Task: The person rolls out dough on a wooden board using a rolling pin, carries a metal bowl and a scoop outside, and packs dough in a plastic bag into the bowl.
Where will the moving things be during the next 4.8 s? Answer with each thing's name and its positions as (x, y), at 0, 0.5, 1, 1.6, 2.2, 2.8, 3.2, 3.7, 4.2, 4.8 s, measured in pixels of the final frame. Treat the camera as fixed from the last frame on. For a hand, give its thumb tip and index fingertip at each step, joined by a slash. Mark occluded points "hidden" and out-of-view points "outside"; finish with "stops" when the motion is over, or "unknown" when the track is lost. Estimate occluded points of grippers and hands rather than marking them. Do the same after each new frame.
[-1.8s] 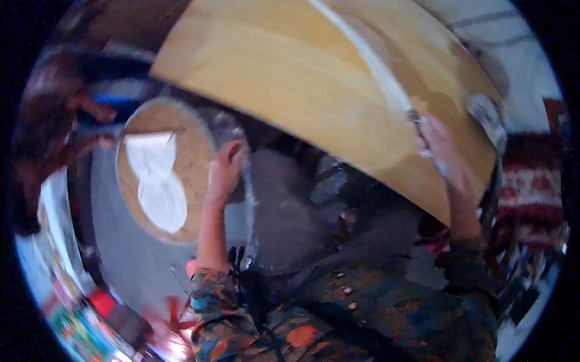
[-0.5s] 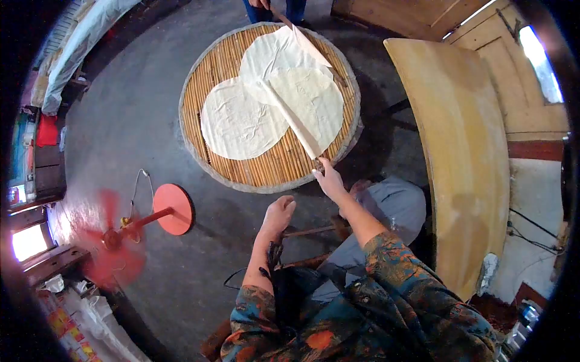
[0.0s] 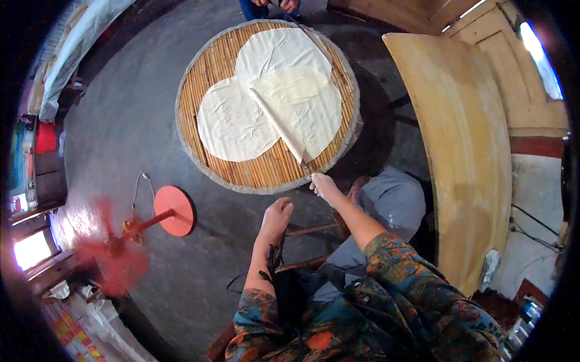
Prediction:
wooden rolling pin: (283, 134) (274, 150) (488, 233) (507, 242) (491, 295) stops
thin round dough sheet: (297, 112) (309, 101) (309, 101) hidden hidden hidden hidden hidden hidden hidden
floury metal scoop: (489, 269) (489, 269) (489, 269) (489, 269) (494, 260) (483, 275) (492, 263) (500, 275) (556, 207) (543, 279)
large metal bowl with chopsticks: hidden hidden hidden (424, 280) (424, 280) (424, 280) (425, 279) (386, 351) (463, 276) (490, 231)
left hand: (291, 205)/(287, 199) (293, 204)/(290, 200) (342, 224)/(337, 223) (482, 205)/(477, 201) (476, 251)/(473, 243) (485, 272)/(481, 266) (493, 266)/(491, 258) (497, 270)/(496, 262) (553, 219)/(552, 212) (529, 306)/(527, 300)
right hand: (309, 182)/(314, 178) (304, 194)/(306, 185) (449, 230)/(451, 216) (465, 236)/(466, 234) (479, 246)/(476, 241) (423, 298)/(417, 301) (424, 288)/(420, 288) (383, 350)/(377, 350) (460, 298)/(459, 295) (489, 264)/(487, 260)

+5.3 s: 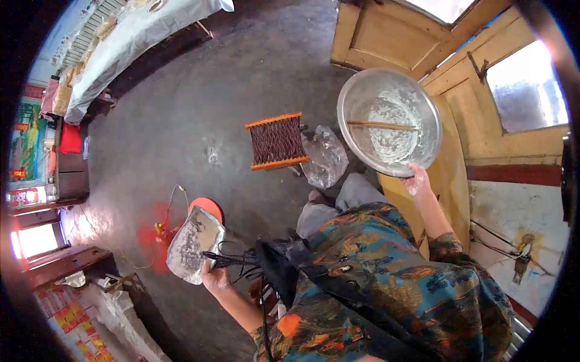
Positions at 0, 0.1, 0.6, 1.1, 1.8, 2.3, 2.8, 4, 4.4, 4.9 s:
floury metal scoop: (195, 244) (189, 239) (186, 246) (164, 199) (148, 97) (147, 42) outside hidden hidden hidden
large metal bowl with chopsticks: (390, 122) (388, 120) (358, 105) (326, 79) (350, 46) (351, 33) (479, 15) hidden hidden (547, 99)
left hand: (205, 259)/(207, 254) (199, 255)/(202, 250) (198, 260)/(201, 256) (179, 216)/(184, 208) (146, 112)/(148, 111) (143, 52)/(146, 51) unknown
right hand: (409, 165)/(407, 159) (407, 163)/(406, 158) (384, 138)/(382, 135) (364, 90)/(361, 93) (372, 66)/(370, 67) (368, 48)/(363, 50) (496, 32)/(488, 33) unknown

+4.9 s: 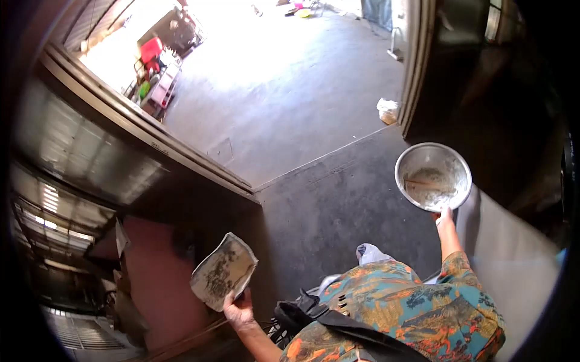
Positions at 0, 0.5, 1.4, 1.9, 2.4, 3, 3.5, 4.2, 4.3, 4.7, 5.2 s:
floury metal scoop: (224, 271) (182, 234) (148, 244) (121, 218) (114, 215) (110, 177) (107, 156) (108, 131) (108, 132) (114, 126) (128, 125)
large metal bowl with chopsticks: (433, 177) (378, 158) (304, 119) (276, 107) (194, 91) (177, 117) (149, 92) (140, 99) stops
left hand: (230, 293)/(230, 285) (192, 258)/(193, 253) (161, 271)/(162, 265) (132, 241)/(134, 238) (120, 225)/(125, 227) (115, 188)/(116, 188) (109, 162)/(111, 164) (108, 138)/(109, 139) (108, 139)/(109, 140) (116, 133)/(118, 133) (129, 132)/(131, 132)
right hand: (441, 203)/(440, 202) (414, 190)/(410, 189) (364, 152)/(365, 152) (332, 134)/(331, 132) (226, 94)/(226, 95) (204, 116)/(205, 117) (167, 92)/(169, 93) (154, 101)/(155, 102) (153, 103)/(154, 104) (155, 106)/(157, 109) (150, 106)/(154, 107)

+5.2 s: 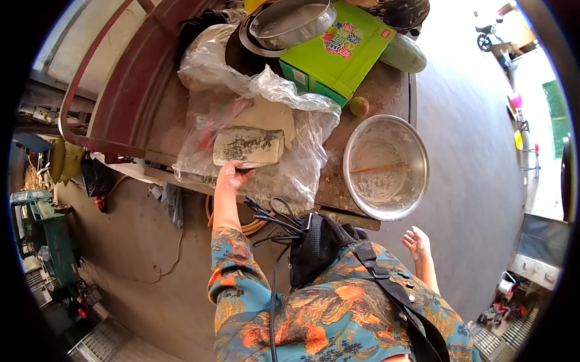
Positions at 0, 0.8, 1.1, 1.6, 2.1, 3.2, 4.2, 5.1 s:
left hand: (239, 160)/(242, 160) (269, 119)/(267, 117) (270, 120)/(267, 117) (261, 112)/(258, 110) (229, 158)/(236, 154) (215, 235)/(218, 227) (212, 239)/(211, 230) (211, 238)/(210, 229)
right hand: (416, 228)/(413, 227) (418, 281)/(415, 280) (417, 280)/(413, 280) (418, 269)/(415, 268) (422, 239)/(420, 237) (423, 206)/(421, 204) stops

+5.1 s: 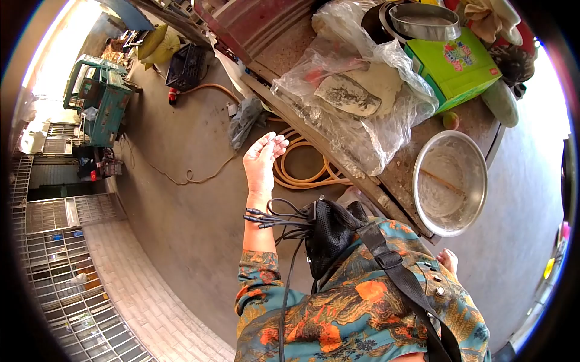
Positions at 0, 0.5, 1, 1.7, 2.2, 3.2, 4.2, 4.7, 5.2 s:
floury metal scoop: (348, 95) (348, 95) (348, 95) (348, 95) (348, 95) (348, 95) (377, 97) hidden hidden
clear plastic bag of flour: (355, 100) (355, 100) (355, 100) (355, 100) (355, 100) (355, 100) (347, 97) (369, 108) (366, 84)
left hand: (270, 141)/(274, 134) (266, 144)/(270, 132) (270, 140)/(274, 124) (287, 122)/(289, 112) (281, 120)/(285, 112) (283, 102)/(273, 111) (302, 73)/(301, 71) (401, 118)/(402, 114) (358, 53)/(364, 52)
right hand: (446, 250)/(445, 248) (442, 253)/(441, 251) (438, 269)/(437, 267) (434, 274)/(433, 272) (435, 271)/(434, 269) (441, 235)/(438, 232) (385, 124)/(383, 128) (363, 171)/(380, 171) (395, 89)/(388, 87)

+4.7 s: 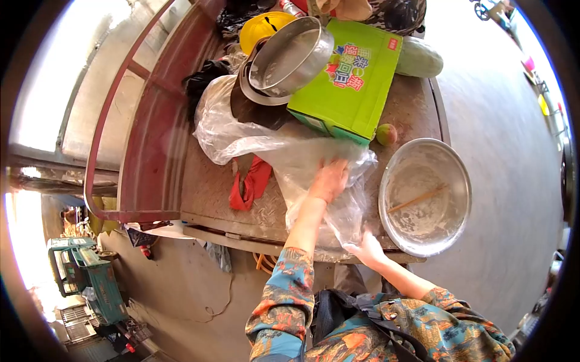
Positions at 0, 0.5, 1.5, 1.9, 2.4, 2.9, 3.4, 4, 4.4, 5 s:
large metal bowl with chopsticks: (425, 197) (425, 197) (409, 190) (401, 177) (401, 177) (401, 177) (401, 177) (376, 196) (275, 188) (233, 160)
clear plastic bag of flour: (313, 176) (294, 168) (280, 175) (279, 185) (275, 180) (281, 191) (373, 189) (380, 198) stops
left hand: (345, 173)/(344, 168) (263, 171)/(268, 158) (286, 217)/(286, 213) (299, 229)/(301, 220) (230, 159)/(232, 162) (264, 197)/(271, 194) (372, 215)/(375, 209) (337, 218)/(336, 217) (234, 218)/(235, 213) (233, 165)/(234, 157)
right hand: (347, 245)/(361, 227) (321, 151)/(314, 151) (436, 225)/(435, 224) (372, 237)/(383, 195) (315, 195)/(312, 167) (278, 205)/(268, 198) (381, 204)/(376, 193) (416, 219)/(424, 215) (335, 203)/(340, 192) (426, 183)/(415, 182)

